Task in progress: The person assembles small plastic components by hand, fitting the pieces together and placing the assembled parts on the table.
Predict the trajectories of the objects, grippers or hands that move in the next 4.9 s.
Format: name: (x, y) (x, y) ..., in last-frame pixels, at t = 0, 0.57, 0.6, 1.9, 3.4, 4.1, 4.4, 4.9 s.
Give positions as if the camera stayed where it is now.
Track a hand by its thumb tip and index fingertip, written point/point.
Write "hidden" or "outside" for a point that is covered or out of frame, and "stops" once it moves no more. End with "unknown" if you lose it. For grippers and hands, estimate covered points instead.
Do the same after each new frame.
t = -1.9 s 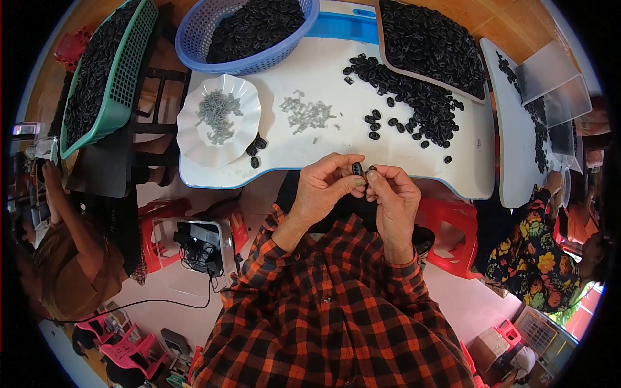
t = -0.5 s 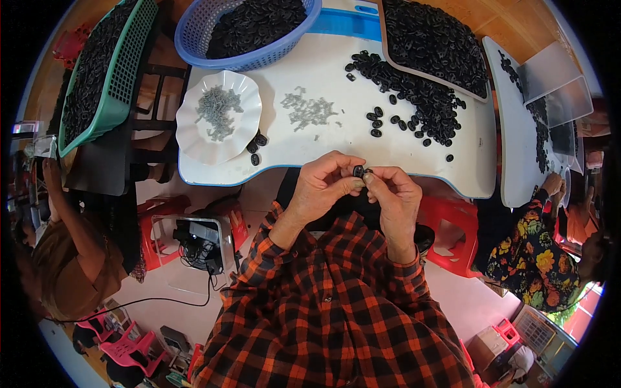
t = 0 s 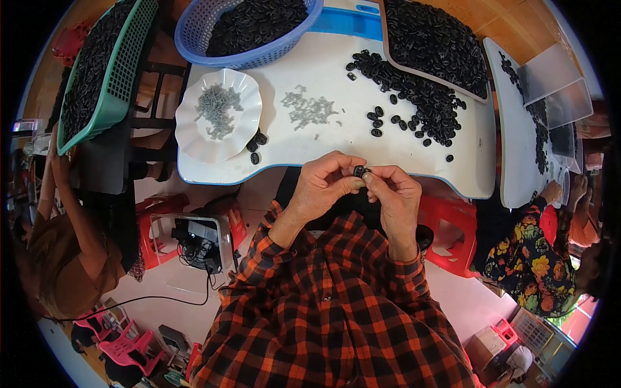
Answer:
black oval plastic shell: (358, 172) (356, 172) (355, 172) (355, 185) (347, 187) (352, 183) (331, 144) hidden
left hand: (359, 181)/(363, 164) (354, 181)/(360, 166) (354, 181)/(360, 166) (353, 193)/(358, 177) (346, 198)/(351, 177) (353, 192)/(359, 174) (331, 158)/(338, 138) (262, 62)/(251, 49)
right hand: (370, 176)/(369, 171) (368, 176)/(365, 172) (368, 176)/(364, 172) (364, 188)/(365, 185) (358, 188)/(354, 187) (361, 184)/(360, 189) (366, 181)/(364, 185) (358, 185)/(356, 190)

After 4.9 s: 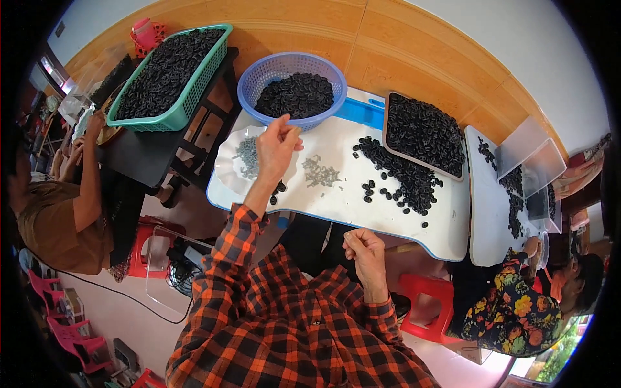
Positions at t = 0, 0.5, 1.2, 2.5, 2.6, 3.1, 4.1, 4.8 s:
left hand: (298, 129)/(292, 117) (337, 232)/(337, 225) (337, 241)/(337, 235) (336, 243)/(335, 236) stops
right hand: (350, 234)/(347, 238) (374, 224)/(375, 218) (397, 196)/(399, 183) (395, 197)/(394, 192) (394, 197)/(394, 191) (390, 187)/(388, 181) (380, 181)/(381, 176) (379, 182)/(382, 178)

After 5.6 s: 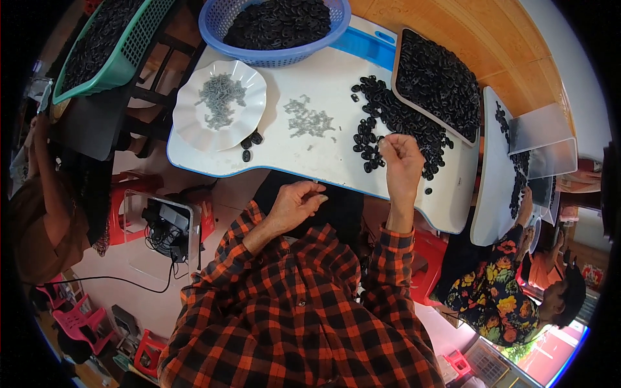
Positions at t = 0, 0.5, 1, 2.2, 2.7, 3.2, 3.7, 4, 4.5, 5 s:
small black plastic insert: (381, 139) (349, 173) (333, 181) stops
left hand: (323, 198)/(324, 191) (337, 187)/(340, 180) (325, 182)/(327, 186) (296, 153)/(305, 142) (294, 150)/(303, 138) (292, 140)/(299, 130) (288, 142)/(295, 133) (294, 140)/(293, 133) (294, 136)/(298, 128) (298, 143)/(299, 135)
right hand: (384, 142)/(388, 140) (357, 175)/(359, 171) (339, 186)/(341, 179) (338, 182)/(338, 178) stops

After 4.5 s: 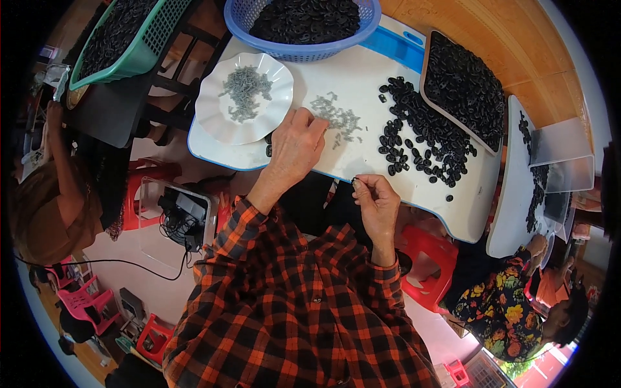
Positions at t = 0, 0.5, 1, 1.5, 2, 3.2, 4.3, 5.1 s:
small black plastic insert: (353, 179) (353, 179) (353, 179) (365, 178) (373, 178) (360, 184) stops
left hand: (318, 133)/(323, 126) (322, 140)/(324, 133) (323, 139)/(326, 134) (360, 189)/(359, 192) (366, 198)/(370, 192) (347, 180)/(357, 183) (349, 184)/(355, 189) (350, 185)/(348, 187)
right hand: (358, 183)/(359, 180) (358, 182)/(358, 179) (357, 182)/(358, 179) (371, 181)/(373, 177) (379, 182)/(379, 178) (365, 191)/(365, 182) stops

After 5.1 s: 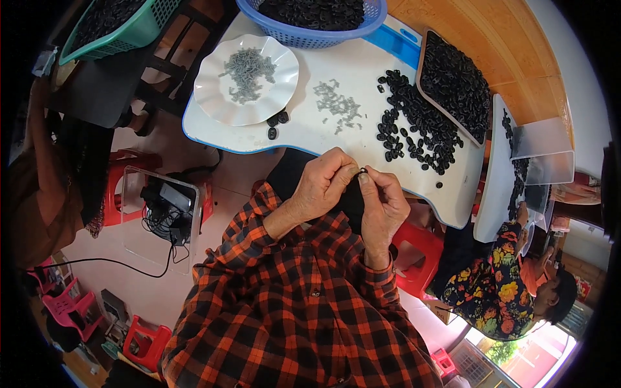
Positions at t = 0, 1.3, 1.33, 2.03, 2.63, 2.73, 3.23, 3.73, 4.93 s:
small black plastic insert: (362, 171) (362, 172) (362, 172) (387, 179) (390, 179) (392, 179) (392, 176) (394, 175) (386, 170)
black oval plastic shell: (388, 156) (388, 156) (388, 156) (388, 156) (383, 152) (383, 151) (383, 152) (379, 156) (372, 174)
left hand: (354, 170)/(351, 172) (356, 171)/(353, 173) (356, 171)/(353, 173) (377, 159)/(383, 150) (376, 151)/(384, 142) (372, 147)/(380, 139) (379, 158)/(382, 148) (379, 161)/(381, 152) (371, 182)/(376, 167)
right hand: (366, 177)/(368, 171) (363, 177)/(365, 171) (363, 177)/(364, 171) (388, 182)/(388, 179) (391, 183)/(391, 179) (392, 183)/(393, 178) (391, 180)/(393, 176) (397, 178)/(395, 175) (389, 175)/(387, 169)

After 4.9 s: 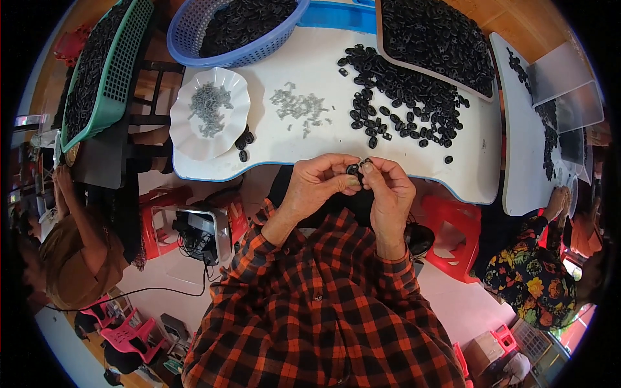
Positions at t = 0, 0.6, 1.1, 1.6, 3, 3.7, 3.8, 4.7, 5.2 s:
small black plastic insert: (367, 162) (357, 171) (353, 172) (353, 172) (354, 173) hidden hidden hidden hidden
black oval plastic shell: (352, 170) (344, 168) (344, 170) (346, 173) (347, 176) (346, 180) (346, 180) (341, 183) (338, 190)
left hand: (353, 179)/(357, 161) (343, 176)/(346, 159) (346, 181)/(347, 161) (348, 183)/(350, 166) (346, 185)/(352, 168) (345, 189)/(349, 172) (345, 189)/(349, 172) (340, 191)/(347, 176) (338, 200)/(345, 184)
right hand: (371, 167)/(369, 160) (361, 177)/(361, 169) (358, 178)/(359, 172) (358, 178)/(358, 174) (356, 179)/(355, 177) (353, 183)/(355, 181) (354, 183)/(355, 181) (349, 186)/(353, 182) (343, 191)/(350, 193)

